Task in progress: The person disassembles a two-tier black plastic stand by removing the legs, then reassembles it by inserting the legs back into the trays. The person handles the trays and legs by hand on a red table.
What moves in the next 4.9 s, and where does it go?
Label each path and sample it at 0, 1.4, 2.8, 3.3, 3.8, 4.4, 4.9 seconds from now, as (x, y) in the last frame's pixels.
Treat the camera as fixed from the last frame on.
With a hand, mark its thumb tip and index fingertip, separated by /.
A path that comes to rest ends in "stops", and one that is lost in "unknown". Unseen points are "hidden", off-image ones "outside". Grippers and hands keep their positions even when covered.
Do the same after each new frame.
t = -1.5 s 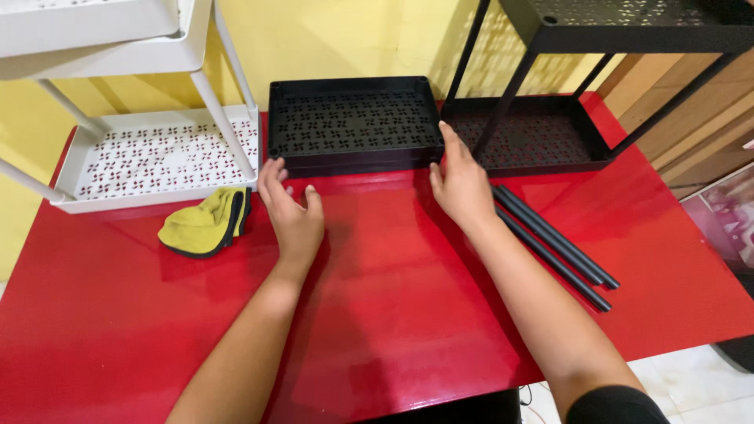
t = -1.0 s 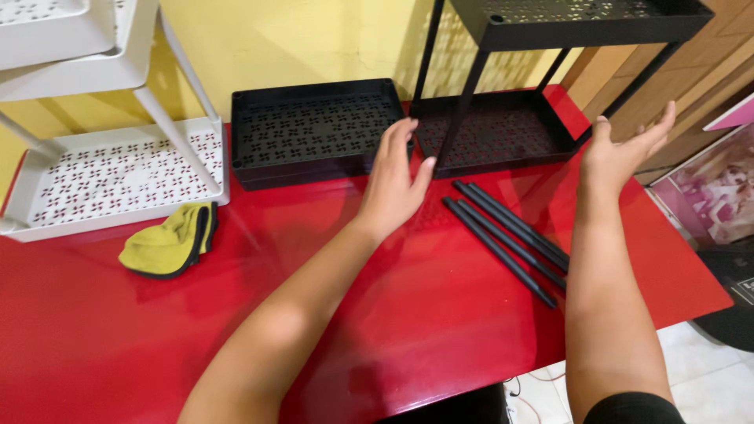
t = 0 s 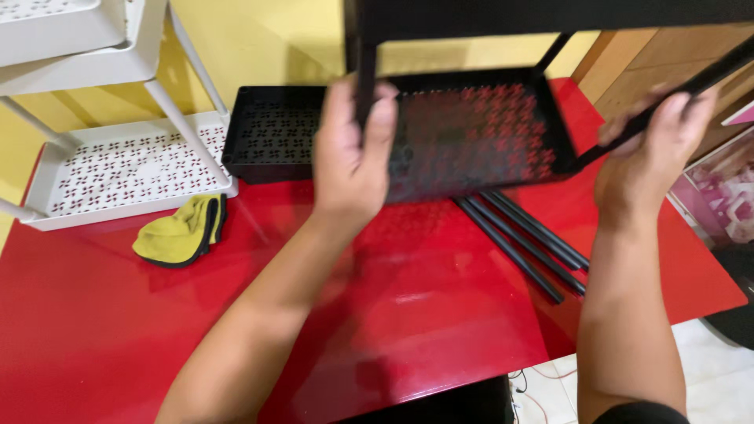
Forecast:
black perforated tray: (548, 9) (314, 123) (315, 115) (319, 111) (320, 117) (304, 115) (253, 131)
black perforated tray with legs: (465, 133) (326, 240) (333, 232) (316, 239) (311, 244) (317, 252) (252, 272)
black plastic leg tube: (666, 106) (459, 222) (464, 213) (471, 229) (473, 241) (457, 238) (421, 247)
black plastic leg tube: (365, 100) (176, 248) (191, 252) (198, 248) (198, 262) (176, 273) (155, 258)
bunch of black tubes: (524, 241) (511, 241) hidden hidden hidden (472, 186) (472, 186)
left hand: (386, 108)/(385, 99) (198, 244)/(199, 233) (153, 261)/(93, 242) (440, 190)/(465, 142) (447, 186)/(482, 128) (151, 213)/(162, 191) (163, 234)/(186, 219)
right hand: (675, 101)/(663, 97) (498, 262)/(514, 202) (531, 167)/(507, 146) (506, 183)/(477, 169) (514, 177)/(490, 176) (479, 188)/(531, 170) (199, 236)/(140, 200)

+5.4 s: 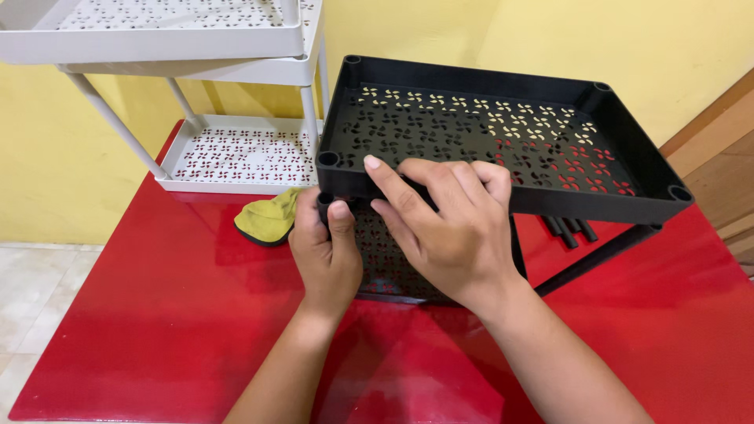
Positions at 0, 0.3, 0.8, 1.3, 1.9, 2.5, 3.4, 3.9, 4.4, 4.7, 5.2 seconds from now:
black perforated tray: (485, 139) (492, 141) (505, 160) (562, 190) (589, 182) (580, 192) (513, 159) (480, 169) (472, 142) (470, 145) (478, 144)
black perforated tray with legs: (389, 261) (395, 261) (435, 282) (461, 309) (482, 313) (481, 314) (458, 266) (448, 273) (437, 256) stops
black plastic leg tube: (595, 259) (605, 252) (629, 219) hidden hidden hidden (616, 226) hidden hidden hidden hidden
black plastic leg tube: hidden hidden (345, 199) (389, 249) hidden hidden (374, 205) hidden hidden hidden hidden
black plastic leg tube: (325, 210) (339, 252) (397, 313) (509, 371) (550, 368) (545, 372) (416, 293) (594, 283) (574, 282) (570, 281) (576, 284)
left hand: (341, 206)/(340, 194) (281, 224)/(315, 190) (322, 200)/(309, 168) (390, 202)/(408, 199) (421, 216)/(430, 216) (414, 212)/(423, 214) (355, 106)/(385, 106) (462, 242)/(469, 168) (438, 206)/(458, 169) stops
right hand: (379, 204)/(374, 159) (393, 209)/(386, 173) (460, 251)/(480, 226) (637, 300)/(622, 277) (686, 283)/(678, 274) (678, 283)/(676, 276) outside (635, 176)/(625, 154) (573, 143)/(544, 132) (565, 142)/(539, 132) (555, 137)/(534, 124)

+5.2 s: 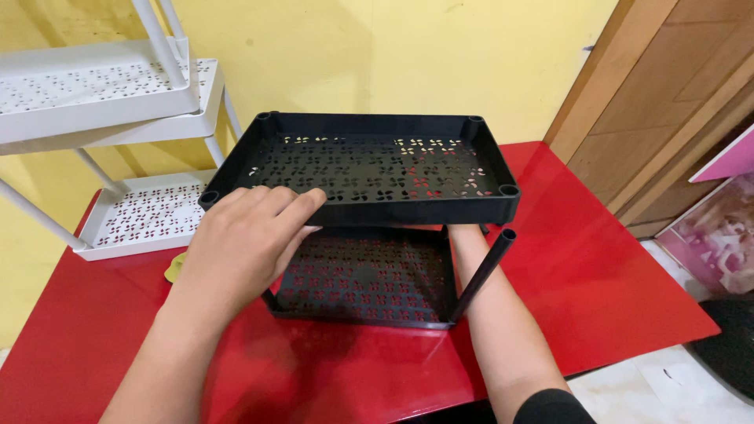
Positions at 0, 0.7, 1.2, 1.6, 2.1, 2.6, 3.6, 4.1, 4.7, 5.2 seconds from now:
black perforated tray: (365, 168) (366, 171) (356, 144) (375, 106) (352, 91) (360, 137) (330, 170) stops
black perforated tray with legs: (365, 277) (357, 291) (355, 289) (344, 294) stops
black plastic leg tube: hidden (249, 265) (245, 277) (193, 224) (193, 224) (193, 224) (224, 281) (216, 280) (218, 271) (218, 271)
black plastic leg tube: hidden hidden hidden (284, 219) (284, 219) (284, 219) (278, 184) (270, 185) (275, 180) (275, 180)
black plastic leg tube: (481, 278) (465, 313) (453, 316) (441, 329) (441, 329) (441, 329) (483, 343) (473, 335) (463, 331) (463, 331)
black plastic leg tube: hidden (451, 287) (458, 240) (449, 227) (449, 227) (449, 227) (472, 221) (465, 218) stops
left hand: (309, 231)/(316, 198) (287, 205)/(289, 184) (290, 193)/(288, 170) (301, 150)/(300, 138) (297, 131)/(306, 83) (213, 226)/(197, 184) (270, 342)/(276, 310) (265, 352)/(273, 298) (285, 237)/(244, 206) (268, 222)/(258, 202)
right hand: (446, 148)/(428, 139) (508, 177)/(480, 169) (498, 166)/(483, 142) (505, 199)/(529, 120) (469, 137)/(473, 122) (449, 170)/(448, 160) (407, 198)/(406, 180) (398, 205)/(404, 168) (403, 210)/(421, 169) (417, 198)/(419, 175)

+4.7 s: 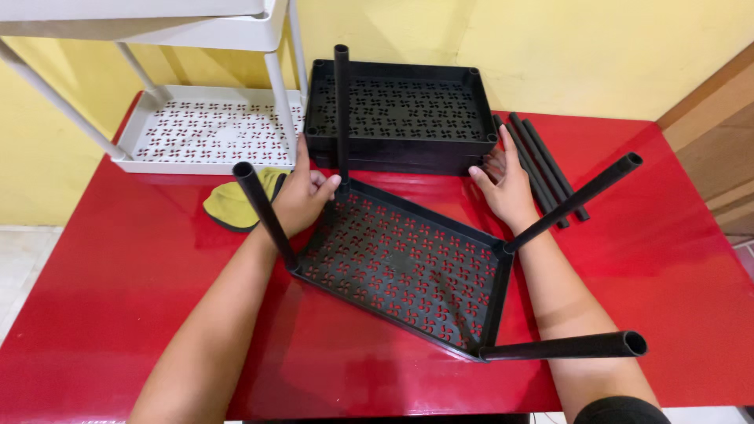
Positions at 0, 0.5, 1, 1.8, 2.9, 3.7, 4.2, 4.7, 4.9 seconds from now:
black perforated tray: (401, 108) (406, 109) (406, 109) (406, 111) (406, 111) (415, 117) stops
black plastic leg tube: (266, 217) (266, 217) (266, 217) (266, 217) (266, 217) (266, 217) (268, 219) (262, 249) (261, 249)
black plastic leg tube: (343, 115) (343, 115) (343, 115) (343, 115) (343, 115) (343, 115) (348, 122) (318, 132) (315, 129)
black plastic leg tube: (563, 349) (563, 349) (563, 349) (563, 349) (563, 349) (563, 349) (571, 339) (561, 298) (561, 289)
black plastic leg tube: (573, 203) (573, 203) (573, 203) (573, 203) (573, 203) (573, 203) (576, 201) (544, 174) (543, 169)
left hand: (336, 179)/(294, 134) (321, 158)/(311, 132) (325, 161)/(316, 135) (327, 158)/(323, 138) (319, 155)/(320, 146) (261, 215)/(281, 190) (300, 271)/(302, 259) (275, 287)/(260, 259) (298, 310)/(295, 305)
right hand: (471, 171)/(505, 126) (492, 160)/(501, 133) (490, 159)/(504, 130) (490, 161)/(507, 132) (489, 161)/(499, 130) (530, 213)/(517, 180) (634, 296)/(550, 279) (526, 331)/(493, 312) (523, 324)/(497, 310)

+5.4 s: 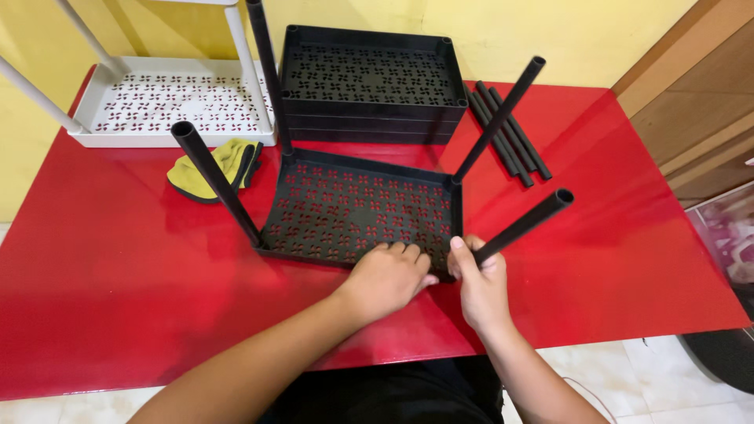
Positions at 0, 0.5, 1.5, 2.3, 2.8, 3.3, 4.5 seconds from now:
black perforated tray with legs: (363, 216) (367, 205) (360, 201) (362, 198) stops
black plastic leg tube: (219, 186) (225, 168) (224, 186) (228, 171) stops
black plastic leg tube: (270, 73) (279, 73) (253, 94) (263, 81) stops
black plastic leg tube: (518, 228) (533, 220) (522, 188) (523, 173) (526, 181) (518, 167) (508, 176)
black plastic leg tube: (498, 119) (511, 108) (475, 84) stops
left hand: (432, 283)/(417, 272) (435, 275)/(428, 239) (440, 248)/(426, 220) stops
right hand: (455, 239)/(462, 266) (466, 229)/(476, 262) (493, 220)/(479, 210) (467, 222)/(493, 222) (465, 214)/(473, 214) (457, 204)/(476, 223) (454, 235)/(459, 225)

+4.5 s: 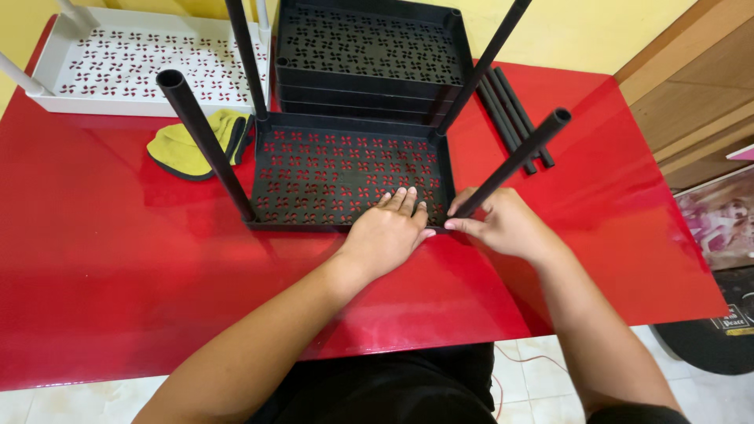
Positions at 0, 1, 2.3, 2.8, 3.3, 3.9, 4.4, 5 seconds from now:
black perforated tray with legs: (351, 177) (352, 173) (364, 171) (362, 173) (351, 201) stops
black plastic leg tube: (211, 148) (211, 148) (211, 148) (211, 148) (180, 181) (172, 174) stops
black plastic leg tube: (247, 57) (247, 57) (247, 57) (247, 57) (238, 44) (244, 41) stops
black plastic leg tube: (509, 167) (548, 102) (485, 94) (481, 95) stops
black plastic leg tube: (483, 64) (483, 64) (483, 64) (483, 64) (490, 94) (497, 101) (499, 97) (503, 95)
bunch of black tubes: (512, 118) (512, 118) (497, 88) (497, 87) (499, 97) stops
left hand: (430, 234)/(418, 207) (429, 231)/(419, 203) (425, 221)/(423, 200) (424, 223)/(413, 201) (429, 219)/(414, 193) (454, 208)/(433, 143) stops
right hand: (448, 226)/(454, 215) (516, 164)/(523, 143) (476, 124)/(489, 108) (488, 112)/(493, 101) (452, 124)/(449, 140) (451, 121)/(458, 154) (448, 146)/(472, 157) (455, 121)/(457, 141)

